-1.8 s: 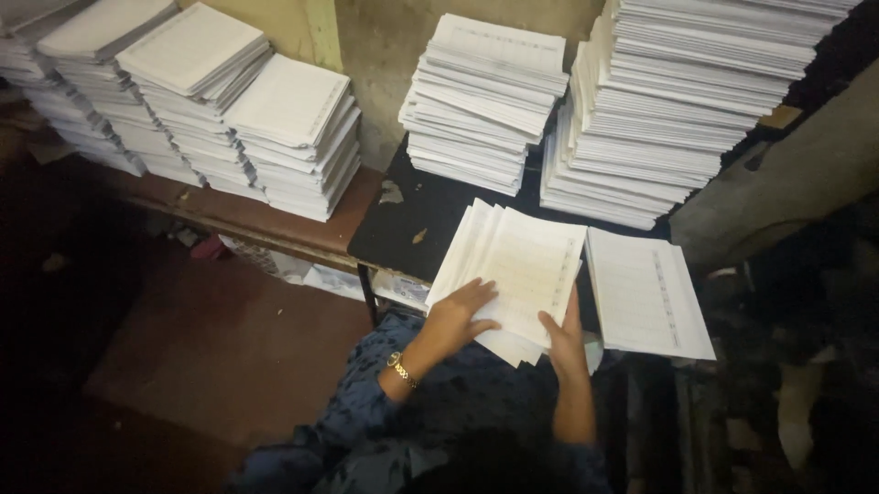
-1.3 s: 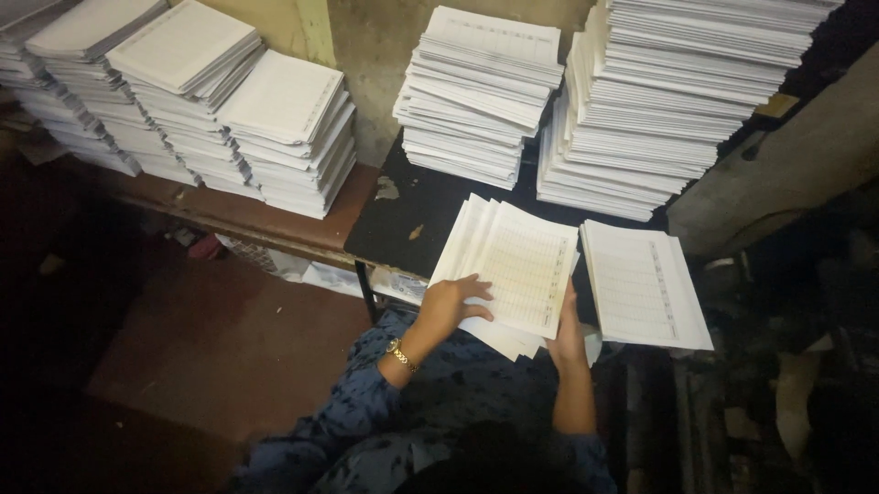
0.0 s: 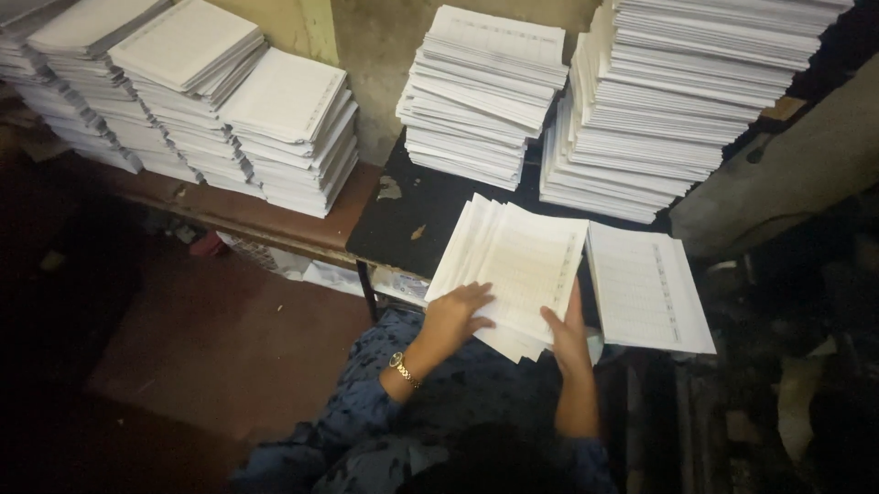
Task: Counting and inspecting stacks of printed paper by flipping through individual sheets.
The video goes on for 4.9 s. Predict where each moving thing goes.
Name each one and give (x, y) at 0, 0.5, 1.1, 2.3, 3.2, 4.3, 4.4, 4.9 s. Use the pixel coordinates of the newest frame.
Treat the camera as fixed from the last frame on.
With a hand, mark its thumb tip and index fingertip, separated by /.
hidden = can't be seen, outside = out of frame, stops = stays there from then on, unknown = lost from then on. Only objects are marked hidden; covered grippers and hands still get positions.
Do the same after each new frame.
left hand: (492, 325)/(497, 298) (490, 320)/(492, 302) (485, 298)/(488, 287) (488, 315)/(490, 296) (487, 296)/(482, 277) (484, 294)/(480, 286) (484, 294)/(479, 284) (448, 279)/(451, 273)

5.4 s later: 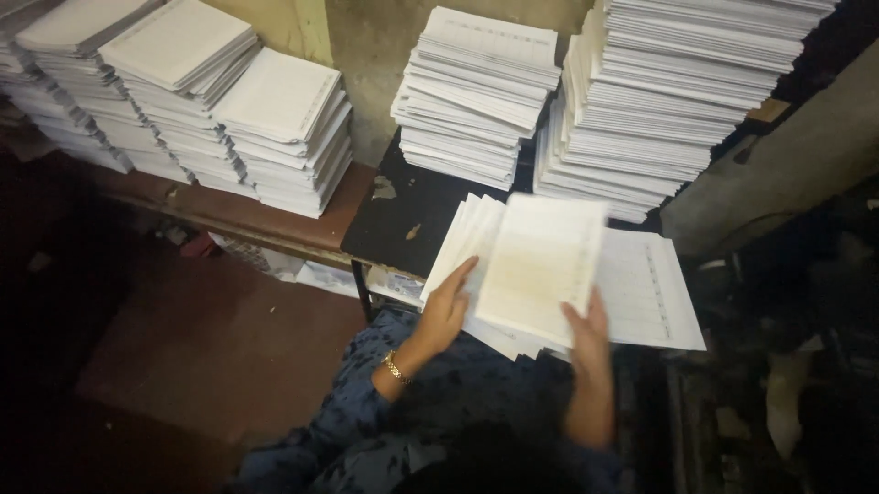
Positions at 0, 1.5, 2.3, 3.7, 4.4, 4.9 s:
stack of printed paper sheets: (472, 277) (476, 274) (494, 278) (499, 279) stops
thin set of folded printed sheets: (541, 269) (554, 263) (524, 267) (518, 271) hidden hidden
left hand: (462, 296)/(473, 258) (490, 332)/(484, 305) (485, 310)/(484, 290) (490, 324)/(494, 300) (481, 302)/(482, 289) (488, 307)/(495, 302)
right hand: (560, 301)/(589, 281) (571, 301)/(598, 280) (548, 296)/(562, 277) (536, 299)/(545, 291) (573, 285)/(540, 279) (566, 284)/(542, 287)

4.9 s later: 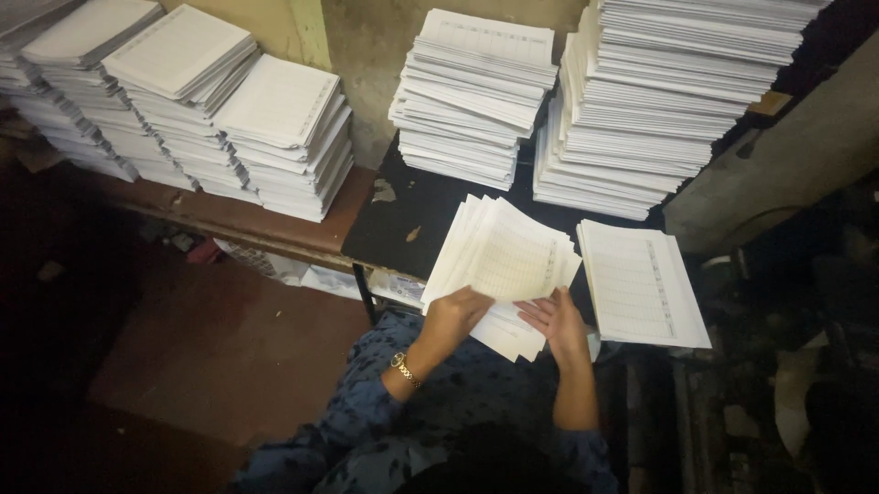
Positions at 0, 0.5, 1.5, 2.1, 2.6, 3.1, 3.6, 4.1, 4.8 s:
stack of printed paper sheets: (503, 273) (503, 278) (499, 290) (520, 246) (524, 220) (522, 218) stops
left hand: (488, 306)/(494, 301) (456, 269)/(442, 251) (462, 282)/(432, 254) (473, 256)/(455, 222) (488, 249)/(461, 174) (497, 246)/(469, 177) (479, 269)/(464, 170) (435, 207)/(476, 165) (440, 164)/(467, 141)
right hand: (567, 282)/(543, 285) (546, 296)/(549, 277) (520, 327)/(530, 325) (551, 284)/(559, 280) (538, 257)/(589, 223) (531, 240)/(572, 220) (529, 254)/(563, 226) (526, 251)/(560, 227) (524, 248)/(558, 229)

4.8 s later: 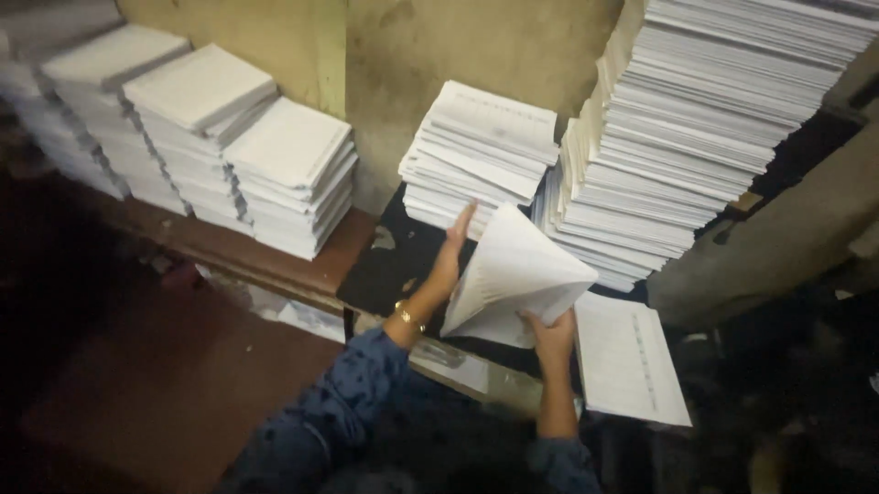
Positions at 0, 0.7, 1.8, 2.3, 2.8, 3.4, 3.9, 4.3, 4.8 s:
stack of printed paper sheets: (516, 277) (519, 276) (506, 301) (496, 350) (497, 348) (516, 280) (517, 281) (508, 322) (508, 367)
left hand: (449, 223)/(472, 202) (429, 228)/(456, 216) (480, 325)/(459, 247) (474, 336)/(465, 257) (475, 336)/(466, 256) (485, 311)/(473, 234) (482, 291)/(473, 248) (472, 314)/(472, 295) (471, 353)/(463, 349)
right hand: (520, 308)/(553, 291) (520, 310)/(555, 288) (530, 338)/(542, 333) (538, 358)/(548, 351) (535, 365)/(546, 353) (529, 332)/(542, 315) (531, 315)/(543, 305) (533, 341)/(538, 331) (527, 382)/(543, 379)

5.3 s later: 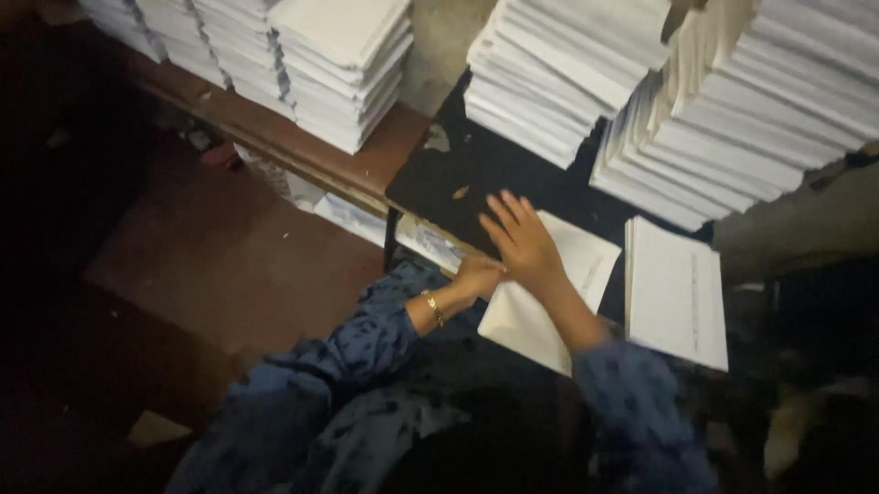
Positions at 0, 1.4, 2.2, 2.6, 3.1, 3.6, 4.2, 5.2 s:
stack of printed paper sheets: (549, 294) (542, 296) (541, 284) (547, 288) (548, 289) (550, 288) (553, 288) (521, 308)
left hand: (509, 270)/(505, 265) (514, 262)/(509, 273) (511, 276)/(499, 277) (518, 295)/(499, 291) (499, 306)/(490, 300) (494, 316)/(481, 316) (491, 322)/(487, 318) (509, 275)/(502, 266)
right hand: (486, 237)/(480, 216) (497, 177)/(498, 144) (495, 173)/(507, 135) (496, 175)/(511, 135) (498, 177)/(515, 135) (499, 179)/(520, 138) (496, 181)/(519, 136) (553, 319)/(549, 328)

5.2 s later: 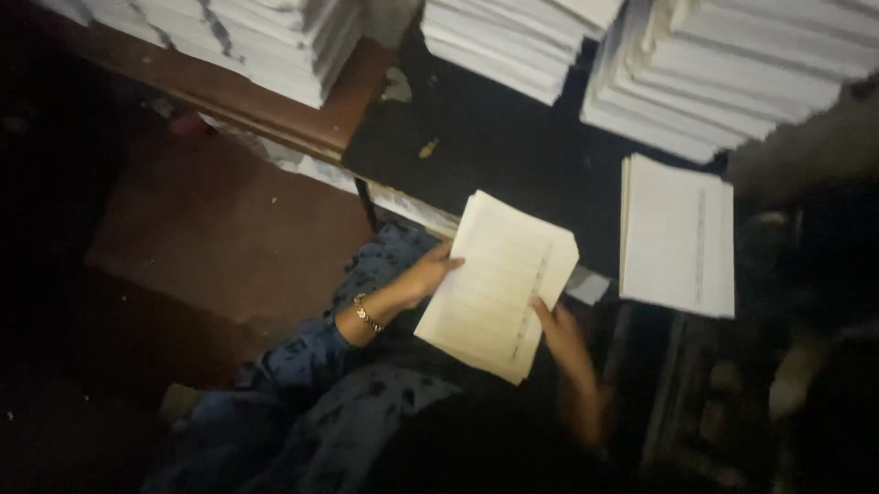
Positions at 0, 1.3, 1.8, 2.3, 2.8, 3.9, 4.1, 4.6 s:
stack of printed paper sheets: (497, 287) (563, 161) (565, 177) (538, 263) (535, 266) (532, 246) stops
left hand: (477, 256)/(473, 241) (505, 131)/(512, 98) (527, 143)/(520, 120) (499, 235)/(490, 234) (500, 231)/(495, 229) (494, 250)/(490, 251) (489, 256)/(485, 257) (484, 292)/(476, 285)
right hand: (533, 295)/(532, 300) (591, 187)/(599, 177) (601, 187)/(627, 165) (573, 257)/(589, 241) (494, 182)/(493, 160) (441, 167)/(439, 120) stops

